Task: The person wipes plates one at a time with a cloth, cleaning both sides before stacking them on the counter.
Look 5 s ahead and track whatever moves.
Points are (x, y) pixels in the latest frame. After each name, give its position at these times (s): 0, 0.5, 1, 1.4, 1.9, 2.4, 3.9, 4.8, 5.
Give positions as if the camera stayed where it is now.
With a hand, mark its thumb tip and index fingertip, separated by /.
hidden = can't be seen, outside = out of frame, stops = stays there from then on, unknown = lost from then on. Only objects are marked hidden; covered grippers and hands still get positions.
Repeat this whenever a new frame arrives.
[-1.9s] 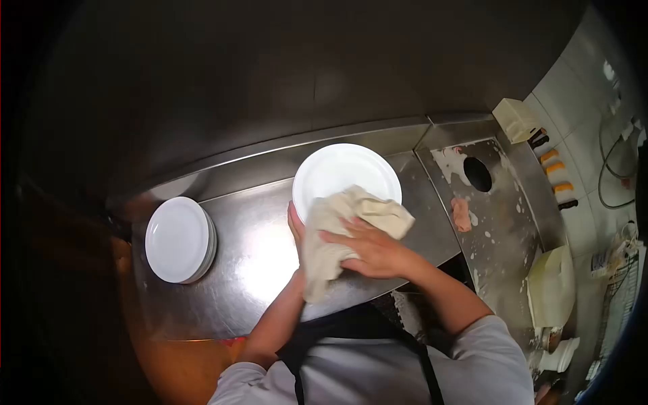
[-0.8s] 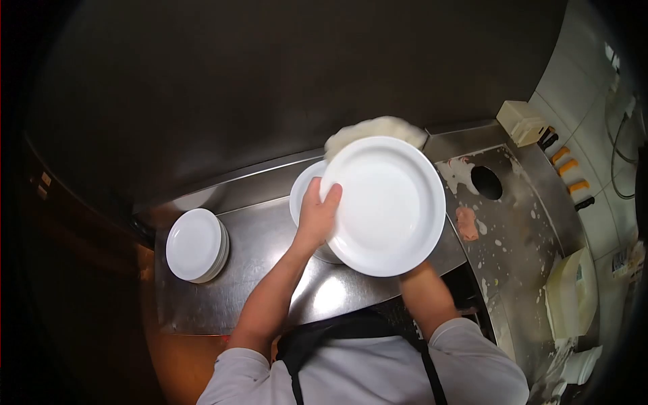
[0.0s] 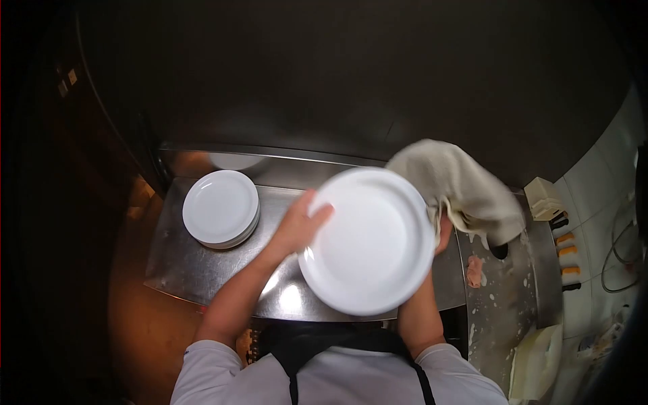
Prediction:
cream cloth: (458, 187) (412, 202) (380, 213) (300, 199) (334, 210) (328, 242) (313, 279) (392, 185) (362, 220)
white plate: (368, 241) (352, 170) (305, 189) (273, 257) (280, 255) (271, 240) (208, 232) (224, 205) (224, 205)
left hand: (329, 204)/(326, 200) (299, 194)/(293, 180) (258, 164)/(276, 157) (291, 209)/(303, 203) (293, 209)/(303, 204) (284, 201)/(295, 195) (191, 251)/(195, 246) (385, 257)/(348, 216) (393, 264)/(356, 214)
right hand: (448, 210)/(413, 183) (407, 190)/(407, 181) (340, 230)/(347, 216) (300, 255)/(306, 201) (315, 252)/(317, 222) (310, 287)/(312, 255) (308, 275)/(305, 267) (380, 206)/(388, 188) (361, 246)/(359, 225)

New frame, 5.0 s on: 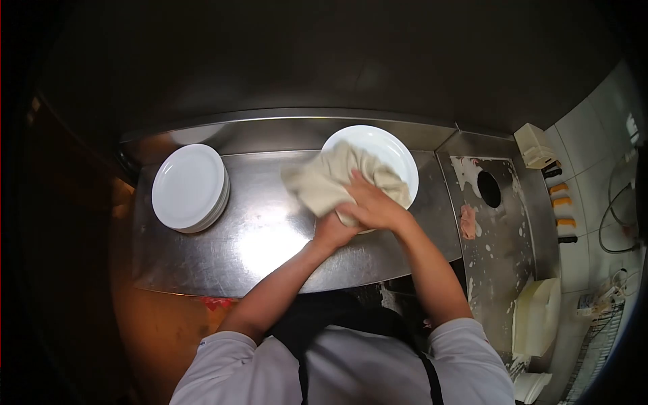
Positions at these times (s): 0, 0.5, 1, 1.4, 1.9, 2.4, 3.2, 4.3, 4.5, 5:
cream cloth: (337, 178) (357, 143) (349, 191) (361, 135) (379, 159) (383, 155) (368, 167) (384, 186) (384, 181) (383, 180)
left hand: (379, 224)/(330, 172) (376, 220)/(320, 167) (371, 219)/(334, 174) (373, 223)/(315, 170) (372, 223)/(318, 173) (373, 222)/(317, 170) (373, 222)/(318, 169) (365, 212)/(325, 168) (336, 199)/(326, 173) (322, 179)/(335, 177)
right hand: (339, 208)/(336, 184) (342, 168)/(339, 143) (353, 215)/(336, 185) (338, 143)/(341, 120) (337, 179)/(330, 164) (344, 170)/(339, 164) (352, 173)/(345, 167) (392, 207)/(396, 195) stops

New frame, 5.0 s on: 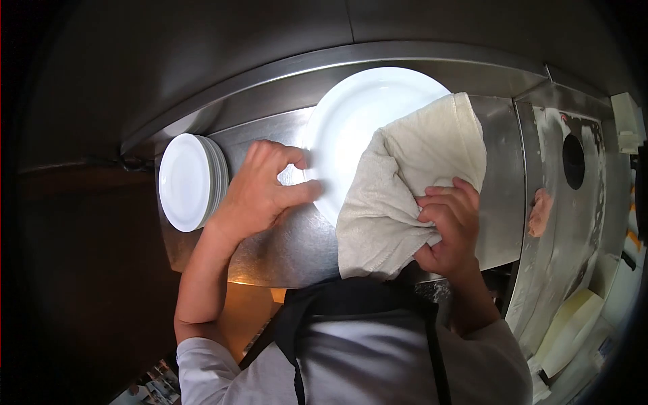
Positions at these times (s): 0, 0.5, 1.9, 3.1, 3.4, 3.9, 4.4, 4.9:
cream cloth: (407, 184) (412, 181) (395, 195) (402, 185) (403, 192) (405, 191) (405, 192) (408, 201)
left hand: (300, 191)/(316, 189) (306, 192)/(329, 186) (324, 201)/(306, 160) (374, 238)/(288, 168) (374, 242)/(288, 167) stops
right hand: (410, 234)/(424, 219) (407, 233)/(424, 218) (344, 224)/(340, 211) (330, 165)/(325, 164) (336, 187)/(333, 187) (327, 165)/(326, 162) (337, 183)/(338, 181) (318, 181)/(323, 166)

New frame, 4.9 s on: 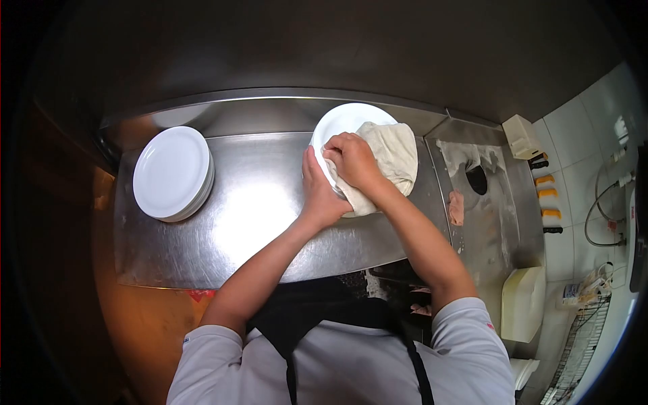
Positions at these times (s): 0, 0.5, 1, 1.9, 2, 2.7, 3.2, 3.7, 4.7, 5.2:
cream cloth: (383, 164) (363, 138) (386, 155) (389, 154) (393, 164) (438, 94) (392, 88) (397, 138) (292, 256) (277, 273)
white plate: (360, 153) (360, 153) (360, 153) (362, 150) (360, 150) (418, 181) (380, 190) (333, 111) (242, 174) (248, 191)
left hand: (359, 200)/(309, 149) (362, 201)/(308, 147) (363, 202)/(312, 149) (329, 124)/(318, 119) (334, 122)/(317, 119) (397, 138)/(393, 130) (353, 140)/(350, 135) (246, 110)/(248, 91) (224, 121)/(245, 122) (264, 177)/(289, 192)
right hand: (326, 157)/(329, 149) (342, 140)/(365, 113) (378, 174)/(385, 142) (392, 157)/(411, 136) (397, 169)/(415, 147) (428, 153)/(423, 138) (379, 152)/(375, 138) (389, 136)/(401, 119) (270, 273)/(273, 240) (269, 284)/(263, 225)

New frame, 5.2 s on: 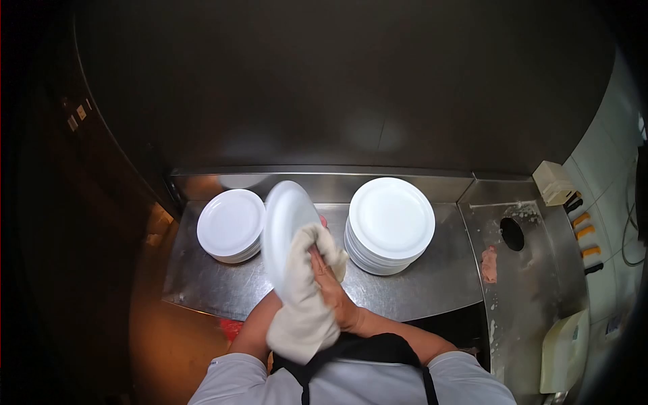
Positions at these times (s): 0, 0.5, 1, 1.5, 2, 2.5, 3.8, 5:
cream cloth: (304, 296) (349, 275) (342, 254) (294, 233) (404, 238) (416, 248) (407, 223) (377, 234)
white plate: (294, 243) (314, 236) (313, 204) (318, 281) (213, 252) (223, 230) (231, 221) (231, 221)
white plate: (392, 219) (392, 219) (392, 219) (392, 219) (392, 219) (392, 219) (371, 231) (349, 228)
left hand: (307, 232)/(326, 246) (287, 194)/(295, 202) (273, 214)/(267, 200) (295, 263)/(300, 246) (196, 269)/(192, 265) (211, 250)/(199, 248) (340, 241)/(330, 211) (320, 241)/(309, 211)
right hand: (297, 305)/(298, 258) (321, 275)/(325, 254) (340, 246)/(347, 235) (297, 241)/(295, 220) (398, 227)/(410, 210) (420, 234)/(428, 219) (405, 224)/(411, 213) (386, 260)/(376, 229)

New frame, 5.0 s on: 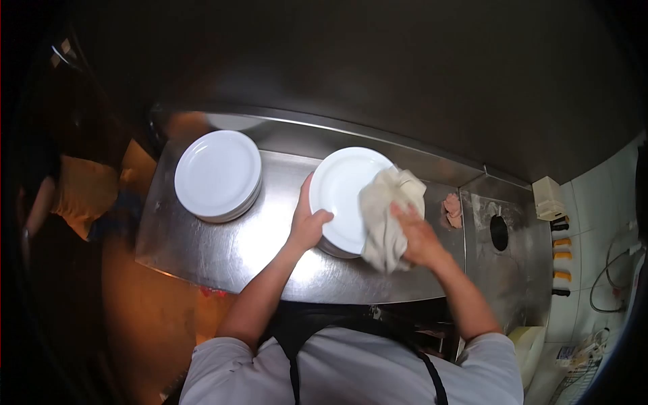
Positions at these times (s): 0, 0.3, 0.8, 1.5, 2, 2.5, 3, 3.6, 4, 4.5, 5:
cream cloth: (390, 215) (362, 181) (350, 232) (420, 189) (440, 230) (381, 251) (429, 198) (327, 241) (331, 205) (372, 199) (418, 199)
white plate: (359, 200) (359, 202) (363, 202) (385, 191) (383, 175) (375, 169) (376, 159) (264, 207) (286, 243) (315, 240) (386, 145)
left hand: (328, 214)/(318, 174) (338, 228)/(316, 175) (336, 237)/(319, 175) (355, 154)/(341, 149) (342, 144)/(341, 145) (327, 141)/(327, 146) (315, 110)/(308, 115) (299, 164)/(327, 178) (309, 188)/(331, 204) (334, 171)/(349, 192) (338, 104)/(312, 71)
right hand: (393, 244)/(390, 209) (362, 187)/(367, 149) (354, 271)/(341, 235) (424, 181)/(435, 164) (419, 222)/(426, 204) (369, 218)/(371, 205) (419, 198)/(438, 182) (313, 260)/(327, 239) (322, 225)/(318, 181) (341, 221)/(336, 201) (421, 191)/(427, 180)

